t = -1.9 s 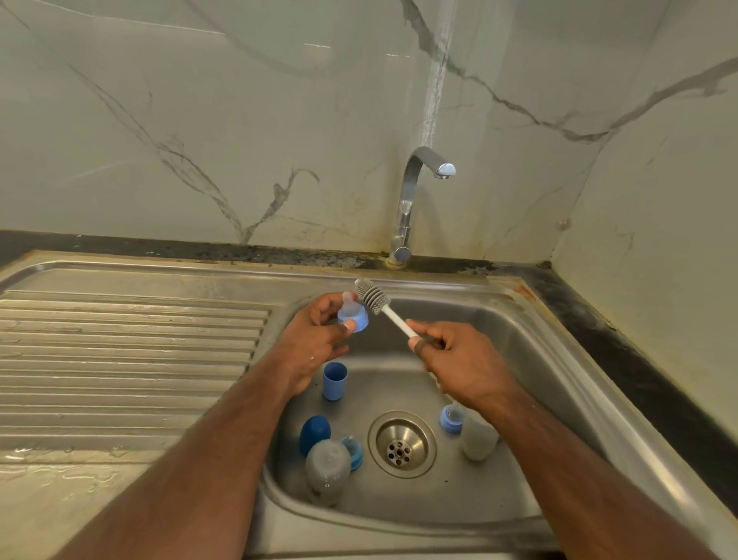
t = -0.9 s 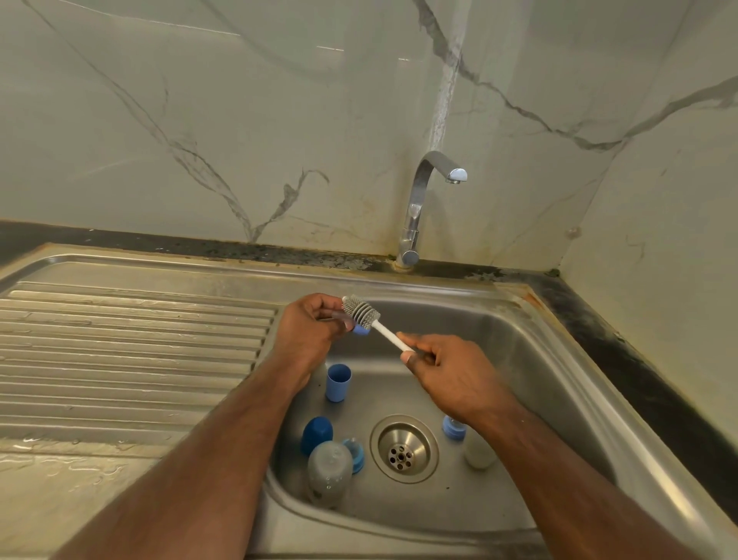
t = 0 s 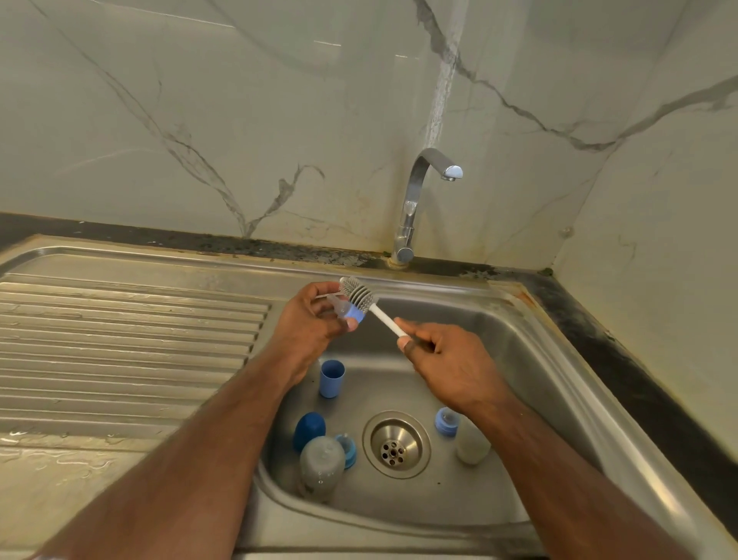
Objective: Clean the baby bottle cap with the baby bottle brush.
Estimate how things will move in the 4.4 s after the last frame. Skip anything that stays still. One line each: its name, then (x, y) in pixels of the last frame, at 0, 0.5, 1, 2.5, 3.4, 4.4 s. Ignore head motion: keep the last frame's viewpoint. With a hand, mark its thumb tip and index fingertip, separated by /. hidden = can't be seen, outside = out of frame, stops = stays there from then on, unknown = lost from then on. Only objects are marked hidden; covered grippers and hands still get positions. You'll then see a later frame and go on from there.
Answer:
white bottle brush with grey bristles: (390, 323) (403, 322) (394, 332) (402, 332) (394, 338) (396, 327)
left hand: (356, 324)/(341, 290) (361, 326)/(347, 291) (358, 333)/(351, 302) (345, 303)/(344, 295) (345, 303)/(350, 300) (336, 299)/(346, 292)
right hand: (403, 335)/(396, 313) (412, 333)/(407, 313) (408, 343)/(400, 321) (418, 342)/(407, 321) (410, 348)/(398, 334) (412, 335)/(400, 315)

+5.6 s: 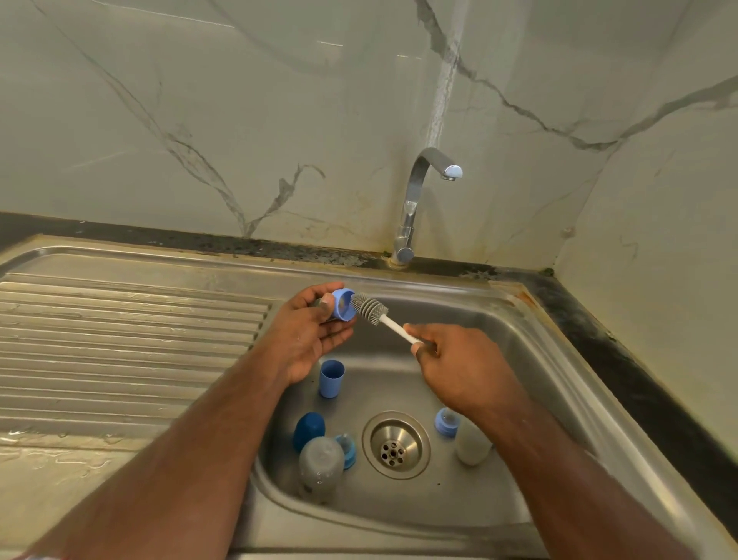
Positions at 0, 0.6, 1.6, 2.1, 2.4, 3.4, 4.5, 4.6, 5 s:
white bottle brush with grey bristles: (400, 330) (392, 341) (382, 344) (385, 340) (394, 325) (396, 326) (401, 326) stops
left hand: (334, 302)/(345, 293) (334, 303)/(345, 293) (330, 301)/(344, 291) (335, 304)/(345, 288) (340, 307)/(341, 290) (346, 314)/(347, 301) (358, 321)/(351, 298) (359, 320)/(350, 298) (353, 306)/(345, 296)
right hand: (415, 337)/(403, 315) (407, 347)/(394, 328) (398, 348)/(383, 330) (400, 347)/(388, 326) (409, 335)/(399, 315) (409, 335)/(402, 313) (411, 335)/(404, 314) (412, 333)/(406, 310) (412, 329)/(408, 307)

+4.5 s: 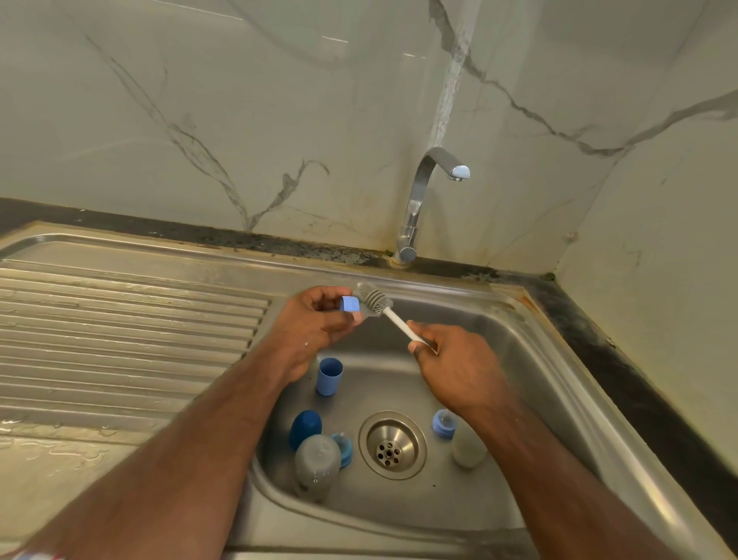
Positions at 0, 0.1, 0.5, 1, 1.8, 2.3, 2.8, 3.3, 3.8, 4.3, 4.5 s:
white bottle brush with grey bristles: (402, 326) (403, 320) (401, 321) (398, 316) (409, 316) (412, 309) (410, 315) (402, 325) (404, 326) (404, 327) (406, 317)
left hand: (359, 319)/(353, 296) (360, 319)/(351, 296) (355, 304)/(346, 294) (350, 298)/(346, 296) (355, 312)/(349, 290) (349, 305)/(347, 287) (354, 313)/(353, 287) (360, 327)/(359, 291) (357, 315)/(357, 290) stops
right hand: (412, 336)/(406, 314) (414, 333)/(408, 310) (414, 330)/(409, 307) (411, 330)/(408, 305) (419, 330)/(416, 306) (419, 325)/(416, 302) (419, 330)/(415, 306) (414, 336)/(408, 314) (414, 338)/(410, 316) (413, 338)/(409, 316) (419, 329)/(413, 309)

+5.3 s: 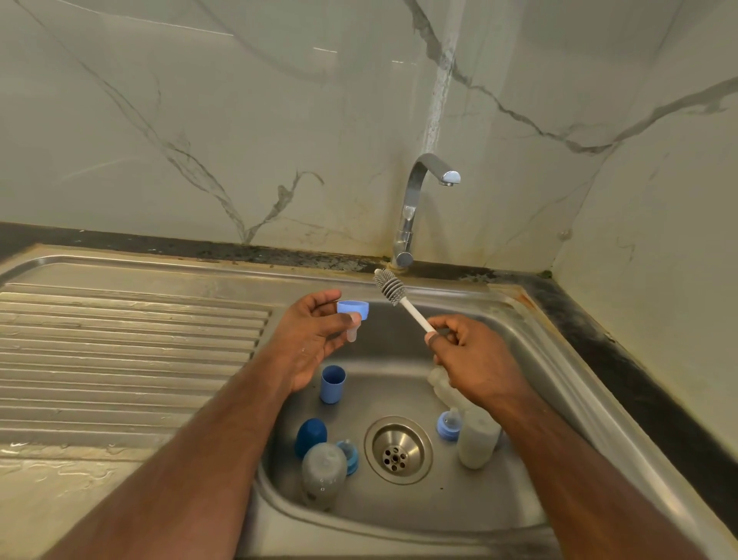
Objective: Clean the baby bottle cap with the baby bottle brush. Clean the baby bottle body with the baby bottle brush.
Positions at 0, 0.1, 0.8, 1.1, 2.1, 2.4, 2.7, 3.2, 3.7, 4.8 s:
white bottle brush with grey bristles: (416, 315) (415, 320) (385, 339) (389, 343) (397, 328) (432, 316) (448, 338) (456, 346) (458, 350) (477, 347)
blue baby bottle cap with clear teat: (353, 312) (354, 312) (342, 306) (344, 308) (365, 325) (360, 329) (369, 350) (377, 377) (375, 389) (382, 416)
left hand: (358, 319)/(343, 295) (358, 319)/(345, 295) (336, 292)/(339, 298) (337, 294)/(341, 299) (360, 316)/(368, 310) (360, 322)/(355, 305) (376, 348)/(364, 332) (370, 383)/(374, 369) (374, 383)/(373, 375) (404, 429)/(399, 380)
right hand: (430, 329)/(420, 319) (429, 333)/(423, 325) (403, 346)/(388, 326) (406, 351)/(392, 331) (411, 339)/(403, 319) (445, 330)/(437, 314) (459, 351)/(447, 339) (474, 362)/(457, 351) (476, 364)/(463, 358) (493, 363)/(485, 356)

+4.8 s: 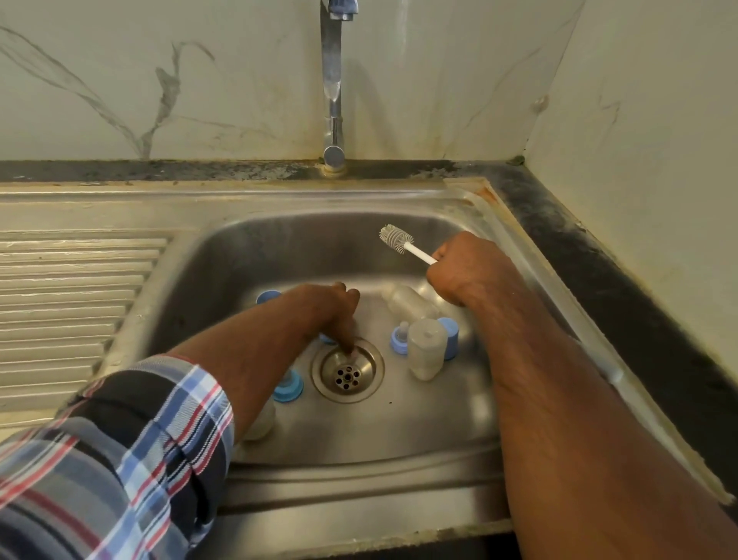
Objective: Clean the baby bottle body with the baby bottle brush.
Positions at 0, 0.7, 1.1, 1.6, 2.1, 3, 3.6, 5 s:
white bottle brush with grey bristles: (421, 254) (416, 257) (424, 256) (421, 257) (401, 234) (357, 232) (343, 234) (303, 259)
blue baby bottle cap with clear teat: (327, 338) (314, 311) (312, 310) stops
translucent baby bottle body: (411, 305) (411, 305) (411, 305) (416, 305) (357, 252) (269, 237) (234, 226) (252, 226)
left hand: (352, 350)/(350, 299) (314, 312)/(316, 288) (371, 307)/(378, 273) (388, 308)/(402, 285) (362, 262)/(359, 225) (265, 214)/(282, 216) (251, 233)/(221, 196) (261, 215)/(241, 201)
right hand: (437, 270)/(431, 264) (435, 271)/(428, 267) (440, 272)/(438, 266) (436, 266)/(434, 261) (420, 257)/(405, 244) (368, 245)/(362, 229) (358, 246)/(357, 239) (318, 268)/(299, 244)

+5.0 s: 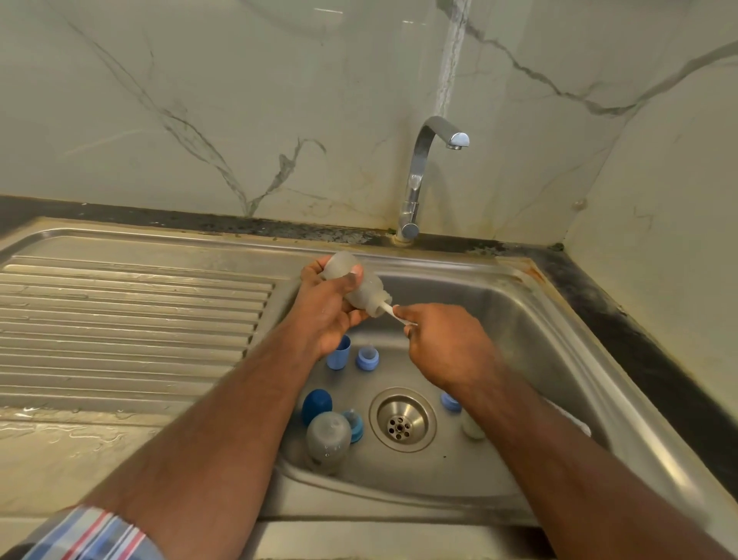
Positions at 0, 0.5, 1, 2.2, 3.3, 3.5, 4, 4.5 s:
white bottle brush with grey bristles: (394, 314) (387, 323) (395, 322) (391, 312) (390, 312) (391, 308) (388, 293) (386, 305)
translucent baby bottle body: (357, 284) (352, 283) (351, 276) (348, 271) (343, 271) stops
left hand: (363, 275)/(345, 262) (359, 272)/(342, 260) (353, 268)/(339, 256) (346, 260)/(335, 251) (341, 259)/(330, 253) (340, 260)/(328, 254) (345, 260)/(326, 249) (346, 261)/(327, 248)
right hand: (408, 324)/(390, 302) (399, 330)/(379, 310) (401, 325)/(387, 306) (399, 323)/(388, 302) (401, 323)/(388, 296) (401, 318)/(391, 293) (420, 318)/(397, 273) (402, 321)/(387, 289)

